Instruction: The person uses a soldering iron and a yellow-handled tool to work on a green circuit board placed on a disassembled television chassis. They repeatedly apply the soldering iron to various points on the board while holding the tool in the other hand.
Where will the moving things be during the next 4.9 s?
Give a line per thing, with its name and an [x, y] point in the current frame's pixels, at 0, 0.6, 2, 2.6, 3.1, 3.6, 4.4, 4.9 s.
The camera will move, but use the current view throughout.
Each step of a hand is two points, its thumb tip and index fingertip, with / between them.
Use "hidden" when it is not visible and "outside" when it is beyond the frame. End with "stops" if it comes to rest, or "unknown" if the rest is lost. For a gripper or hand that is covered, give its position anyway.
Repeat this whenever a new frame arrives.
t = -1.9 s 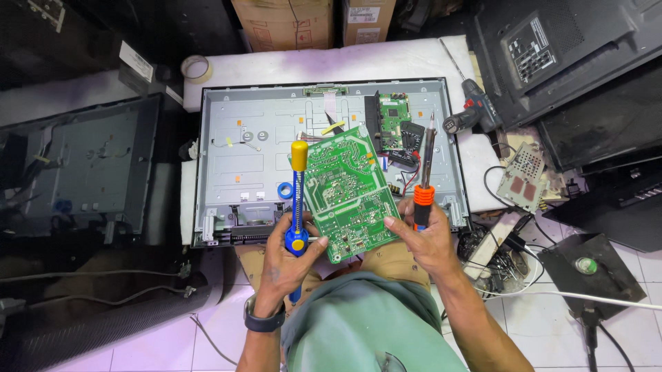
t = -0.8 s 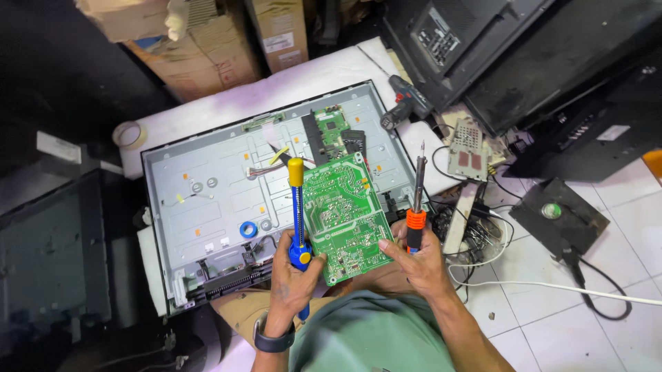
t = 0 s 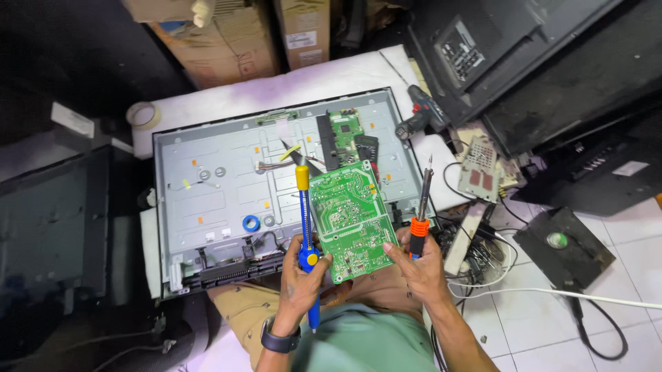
large green circuit board: [352, 221] [334, 190] [320, 189] [340, 162] [344, 164] [336, 156] [345, 178] [332, 191]
orange-handled soldering iron: [421, 220] [406, 185] [387, 136] [430, 192] [425, 198] [420, 197] [413, 158] [362, 160]
blue and yellow desoldering pump: [308, 250] [296, 227] [324, 239] [301, 210] [299, 199] [302, 201] [279, 235] [295, 219]
left hand: [329, 255]/[320, 246] [321, 229]/[308, 211] [348, 227]/[327, 218] [327, 211]/[314, 194] [323, 203]/[316, 185] [326, 198]/[313, 187] [296, 225]/[287, 220] [311, 225]/[294, 214]
right hand: [388, 245]/[404, 243] [372, 208]/[389, 208] [357, 156]/[370, 163] [382, 202]/[397, 209] [383, 208]/[396, 215] [381, 209]/[391, 214] [384, 176]/[395, 177] [356, 183]/[368, 177]

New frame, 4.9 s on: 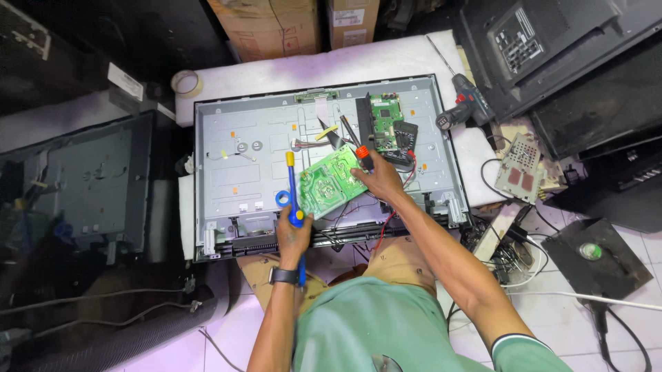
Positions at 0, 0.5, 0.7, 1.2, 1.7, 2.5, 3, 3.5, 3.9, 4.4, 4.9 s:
large green circuit board: [331, 182] [344, 189] [335, 184] [340, 176] [338, 178] [326, 183] stops
orange-handled soldering iron: [360, 149] [392, 168] [381, 162] [381, 158] [384, 164] [369, 163] [356, 190] [365, 187] [372, 188] [363, 190] [359, 185]
blue and yellow desoldering pump: [296, 212] [300, 215] [291, 202] [303, 201] [303, 203] [297, 213] [314, 212] [293, 202] [266, 164] [312, 206] [309, 206]
left hand: [313, 217]/[295, 207] [316, 213]/[306, 205] [306, 209]/[292, 198] [315, 209]/[302, 198] [312, 214]/[302, 199] [316, 208]/[307, 201] [335, 209]/[324, 202] [312, 201]/[300, 190] [286, 162]/[269, 142] [330, 204]/[322, 196] [329, 200]/[321, 197]
right hand: [356, 173]/[367, 166] [372, 187]/[384, 187] [363, 180]/[375, 180] [366, 176]/[378, 176] [370, 175]/[377, 176] [356, 183]/[373, 180] [341, 213]/[350, 207] [346, 208]/[357, 205] [355, 208]/[366, 207] [346, 209]/[357, 209] [338, 205]/[350, 206]

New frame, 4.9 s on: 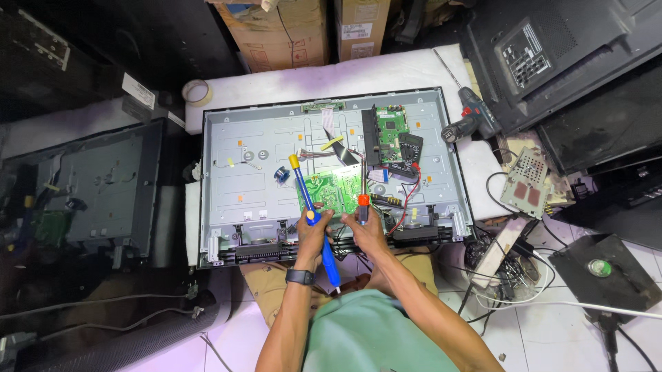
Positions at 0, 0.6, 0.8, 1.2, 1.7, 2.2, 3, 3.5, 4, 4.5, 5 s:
orange-handled soldering iron: [363, 196] [370, 227] [361, 240] [355, 242] [350, 242] [351, 243] [353, 240] [356, 239] [356, 240] [358, 239] [350, 243]
blue and yellow desoldering pump: [312, 216] [306, 201] [308, 200] [310, 199] [310, 200] [311, 200] [311, 200] [314, 199] [315, 200] [299, 213] [295, 213]
left hand: [332, 211]/[324, 207] [325, 198]/[317, 196] [324, 200]/[317, 198] [327, 199]/[319, 197] [325, 199]/[317, 197] [325, 199]/[318, 197] [326, 200]/[318, 198] [327, 200]/[320, 197] [328, 200]/[321, 196] [318, 215]/[309, 209] [316, 212]/[307, 208]
right hand: [342, 215]/[353, 216] [372, 234]/[367, 247] [364, 247]/[361, 261] [355, 248]/[355, 264] [348, 251]/[350, 264] [349, 252]/[352, 265] [355, 250]/[360, 261] [357, 246]/[363, 255] [357, 248]/[363, 257] [358, 251]/[365, 257] [347, 251]/[350, 266]

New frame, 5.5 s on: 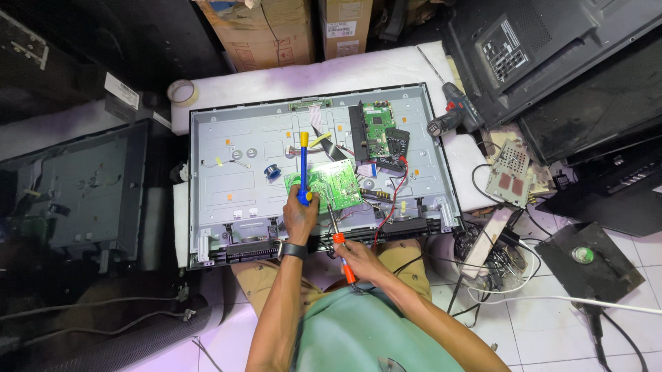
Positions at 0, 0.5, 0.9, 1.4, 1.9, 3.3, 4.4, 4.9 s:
orange-handled soldering iron: [338, 238] [340, 237] [345, 236] [357, 224] [352, 230] [348, 233] [346, 236] [383, 197]
blue and yellow desoldering pump: [305, 194] [308, 194] [304, 194] [304, 196] [306, 195] [281, 220] [287, 240] [328, 263]
left hand: [318, 196]/[309, 191] [320, 196]/[312, 191] [316, 195]/[309, 191] [317, 196]/[308, 193] [318, 196]/[310, 193] [300, 222]/[290, 215] [300, 242]/[285, 227] [332, 272]/[329, 256]
right hand: [334, 245]/[335, 258] [336, 245]/[338, 260] [343, 240]/[344, 253] [361, 232]/[364, 235] [353, 238]/[359, 248] [349, 242]/[356, 255] [348, 244]/[355, 259] [385, 207]/[377, 213]

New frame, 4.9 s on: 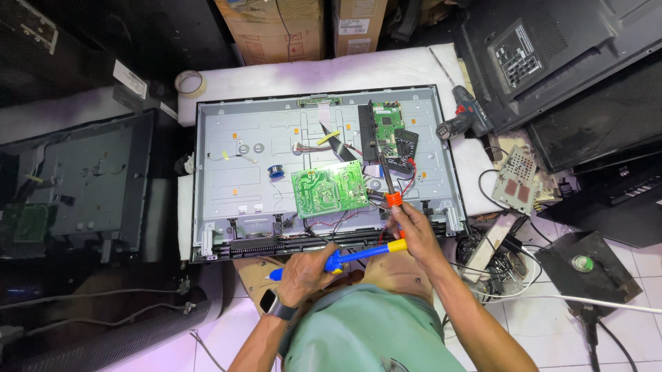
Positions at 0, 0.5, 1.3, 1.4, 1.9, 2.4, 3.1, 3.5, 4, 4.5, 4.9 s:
orange-handled soldering iron: [393, 197] [401, 200] [381, 236] [381, 233] [409, 186] [350, 237] [346, 236] [352, 234] [362, 226] [356, 234] [354, 235]
blue and yellow desoldering pump: [335, 261] [344, 263] [344, 297] [344, 298] [345, 270] [275, 199] [276, 195] [286, 192] [291, 195] stops
left hand: [338, 271]/[336, 254] [355, 272]/[348, 253] [367, 290]/[372, 278] [367, 292]/[374, 273] [353, 277]/[348, 261] [280, 200]/[275, 188] [287, 196]/[275, 184] [298, 191]/[285, 179] [307, 198]/[291, 182] stops
right hand: [396, 208]/[387, 214] [401, 210]/[387, 210] [378, 244]/[373, 257] [378, 240]/[370, 254] [408, 193]/[394, 210] [346, 245]/[348, 261] [344, 245]/[345, 260] [348, 242]/[350, 256] [363, 235]/[370, 242] [357, 245]/[364, 256] [355, 240]/[358, 257]

